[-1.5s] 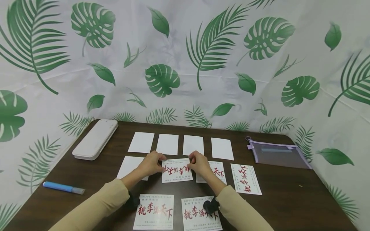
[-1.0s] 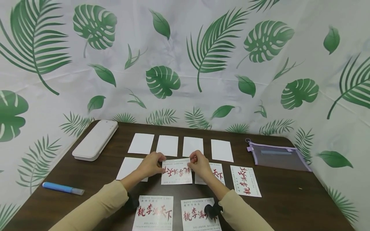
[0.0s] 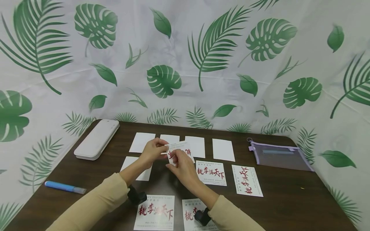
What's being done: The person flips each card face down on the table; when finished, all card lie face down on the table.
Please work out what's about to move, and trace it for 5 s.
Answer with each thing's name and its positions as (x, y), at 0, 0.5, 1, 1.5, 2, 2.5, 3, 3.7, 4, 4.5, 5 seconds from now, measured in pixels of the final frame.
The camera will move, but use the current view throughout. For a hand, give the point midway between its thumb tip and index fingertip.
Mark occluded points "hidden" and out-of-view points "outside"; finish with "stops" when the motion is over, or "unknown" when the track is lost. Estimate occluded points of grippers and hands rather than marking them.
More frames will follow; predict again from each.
white card with red calligraphy: (180, 153) (176, 141) (175, 147) (174, 163) (172, 169) (172, 171) (175, 169) stops
left hand: (169, 146) (173, 137) (166, 145) (162, 160) (160, 168) (160, 169) (161, 166) (196, 165) (199, 164) stops
right hand: (171, 160) (177, 152) (187, 149) (189, 164) (187, 171) (186, 172) (192, 167) (225, 165) (225, 167) (225, 167) (227, 165)

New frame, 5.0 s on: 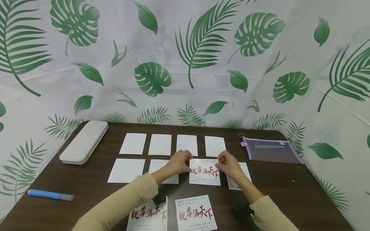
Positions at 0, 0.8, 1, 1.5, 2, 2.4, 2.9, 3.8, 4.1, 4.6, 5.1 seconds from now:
white card with red calligraphy: (205, 172) (199, 164) (199, 157) (197, 148) (195, 150) (196, 156) (198, 166) (200, 172) (201, 172) (206, 173) (206, 173)
left hand: (193, 165) (189, 153) (190, 151) (195, 145) (184, 147) (185, 157) (187, 165) (186, 176) (188, 175) (216, 166) (228, 167)
right hand: (219, 162) (210, 155) (195, 163) (198, 159) (210, 152) (213, 157) (214, 169) (214, 173) (216, 170) (246, 167) (248, 166)

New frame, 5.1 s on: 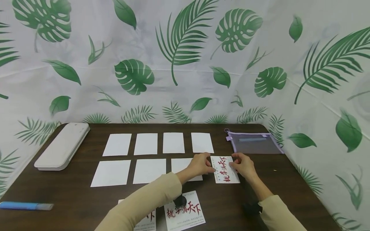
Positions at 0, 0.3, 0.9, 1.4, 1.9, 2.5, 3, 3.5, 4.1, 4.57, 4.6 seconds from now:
white card with red calligraphy: (225, 169) (226, 169) (226, 169) (223, 166) (216, 165) (216, 150) (212, 153) (215, 161) (219, 169) stops
left hand: (214, 162) (215, 164) (216, 166) (214, 161) (207, 152) (212, 146) (205, 146) (206, 159) (209, 172) stops
right hand: (233, 160) (233, 160) (235, 159) (233, 153) (228, 153) (215, 160) (224, 153) (228, 160) (230, 167) stops

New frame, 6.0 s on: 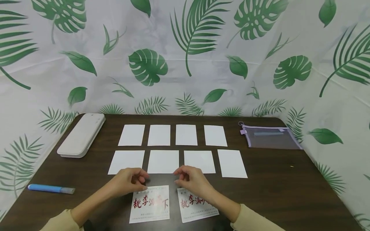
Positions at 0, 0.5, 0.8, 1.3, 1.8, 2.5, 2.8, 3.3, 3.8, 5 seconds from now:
white card with red calligraphy: (150, 204) (150, 204) (150, 205) (150, 206) (158, 187) (167, 164) (164, 162) (162, 169) (150, 189) (148, 206)
left hand: (150, 184) (139, 193) (138, 195) (139, 191) (147, 172) (160, 162) (163, 159) (151, 163) (141, 182) (145, 188)
right hand: (177, 179) (167, 189) (167, 190) (169, 187) (178, 166) (165, 175) (170, 170) (181, 164) (171, 185) (183, 184)

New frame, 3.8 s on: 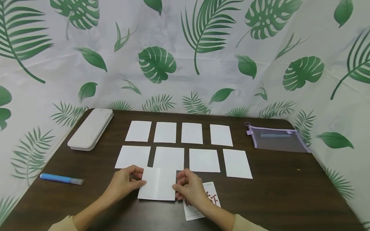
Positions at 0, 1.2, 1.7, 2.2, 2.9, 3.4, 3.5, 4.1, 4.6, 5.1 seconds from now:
white card with red calligraphy: (158, 184) (157, 199) stops
white card with red calligraphy: (199, 205) (199, 205) (204, 201) (204, 201) (206, 192) (205, 176) (206, 175) (203, 159) (205, 165) (206, 190)
left hand: (147, 177) (151, 183) (187, 190) (188, 193) (193, 180) (195, 169) (195, 168) (189, 155) (189, 165) (191, 188)
right hand: (176, 182) (189, 182) (214, 186) (214, 187) (218, 178) (199, 182) (197, 184) (218, 163) (222, 165) (221, 187)

